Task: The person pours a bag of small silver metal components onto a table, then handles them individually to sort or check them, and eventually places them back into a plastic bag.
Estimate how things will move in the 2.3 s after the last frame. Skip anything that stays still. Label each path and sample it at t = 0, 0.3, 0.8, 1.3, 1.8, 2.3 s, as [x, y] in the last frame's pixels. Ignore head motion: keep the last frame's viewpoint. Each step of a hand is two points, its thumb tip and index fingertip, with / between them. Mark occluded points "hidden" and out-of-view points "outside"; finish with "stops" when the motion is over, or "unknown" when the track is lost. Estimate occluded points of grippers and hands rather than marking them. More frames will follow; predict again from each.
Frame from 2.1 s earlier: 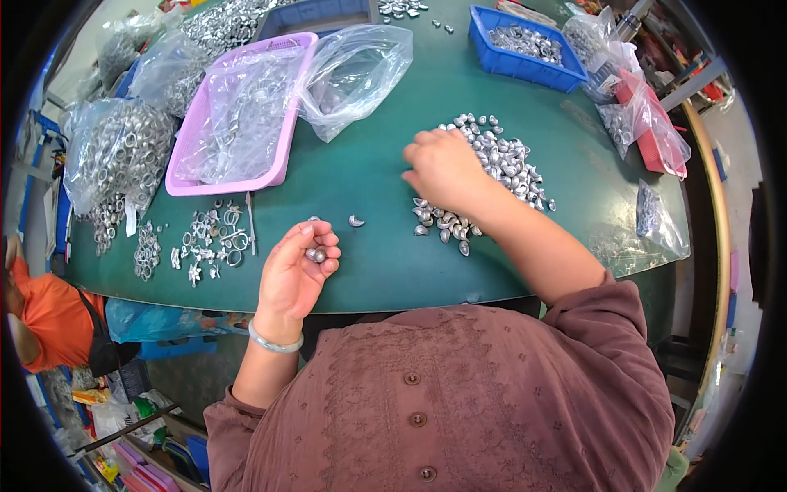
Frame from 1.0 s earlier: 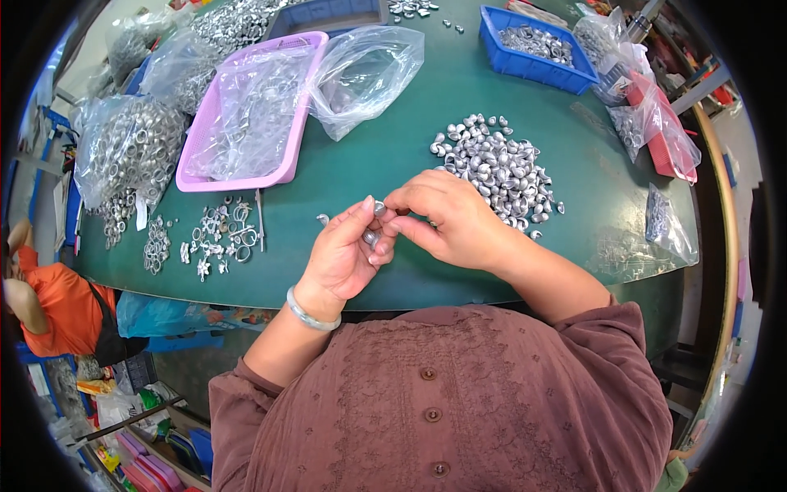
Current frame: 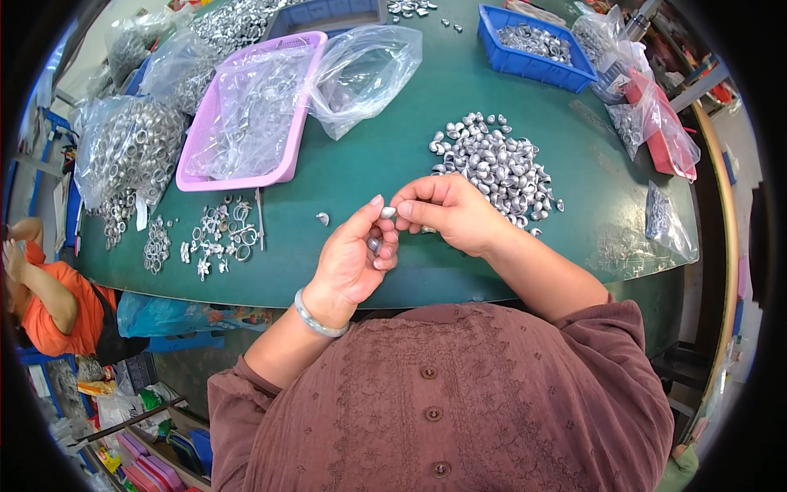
handful of small silver metal shells: [374, 245] [369, 240] [370, 249] [376, 225] [376, 235] [377, 232]
small silver metal shell: hidden hidden [417, 216] [407, 216] [388, 207] [385, 206]
left hand: [374, 197]/[384, 219] [367, 205]/[378, 222] [375, 222]/[388, 220] [403, 221]/[410, 202] [376, 201]/[391, 201] [368, 197]/[383, 212]
right hand: [401, 207]/[391, 212] [421, 207]/[413, 204] [426, 222]/[423, 213] [418, 213]/[410, 204] [423, 213]/[413, 205] [443, 203]/[437, 198]

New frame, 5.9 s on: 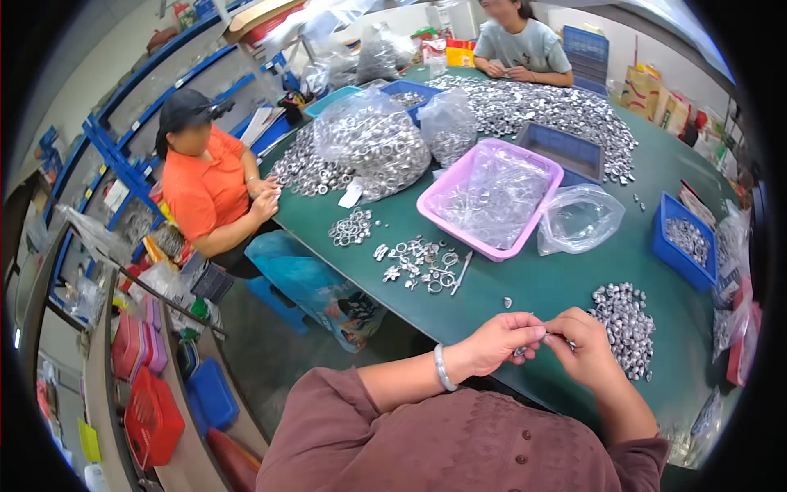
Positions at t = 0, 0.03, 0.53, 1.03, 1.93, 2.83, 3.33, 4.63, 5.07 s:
handful of small silver metal shells: [519, 351] [519, 352] [514, 354] [512, 355] [512, 356] [507, 343] [506, 343] [508, 345] [499, 351]
small silver metal shell: hidden hidden hidden hidden [531, 343] [525, 324] [524, 324] [513, 334] hidden
left hand: [537, 329]/[540, 334] [537, 329]/[540, 334] [534, 332]/[536, 338] [532, 333]/[534, 339] [531, 333]/[533, 339] [520, 320]/[528, 321] [516, 316]/[523, 324] [508, 324]/[519, 329] [508, 329]/[516, 337]
right hand: [547, 340]/[547, 329] [546, 340]/[547, 329] [540, 344]/[544, 336] [538, 346]/[540, 337] [538, 344]/[540, 336] [535, 336]/[541, 326] [534, 330]/[535, 322] [588, 325]/[587, 319] [573, 340]/[564, 336]

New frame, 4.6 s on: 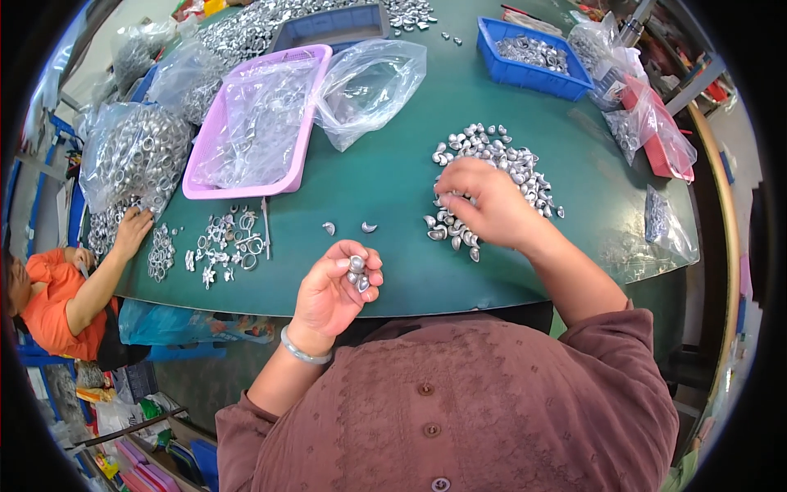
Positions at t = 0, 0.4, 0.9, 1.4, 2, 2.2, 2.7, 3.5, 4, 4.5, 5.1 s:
handful of small silver metal shells: [359, 279] [356, 288] [364, 284] [370, 284] [397, 278] [408, 275] [406, 273] [409, 269] [410, 267] [410, 269] [391, 250]
left hand: [343, 256]/[360, 253] [350, 257]/[367, 260] [365, 257]/[377, 249] [366, 258]/[381, 251] [400, 249]/[416, 244] [412, 243]/[425, 242] [413, 240]/[420, 245] [415, 237]/[421, 239] [416, 237]/[423, 241] [416, 239]/[422, 241] [422, 244]/[417, 232]
right hand: [450, 199]/[444, 192] [443, 220]/[429, 221] [473, 129]/[466, 117] [530, 73]/[525, 65] [441, 239]/[439, 229] [433, 246]/[431, 240] [432, 246]/[429, 240] [435, 246]/[433, 242] [435, 249]/[434, 244] [435, 248]/[433, 244] [431, 241]/[425, 234]

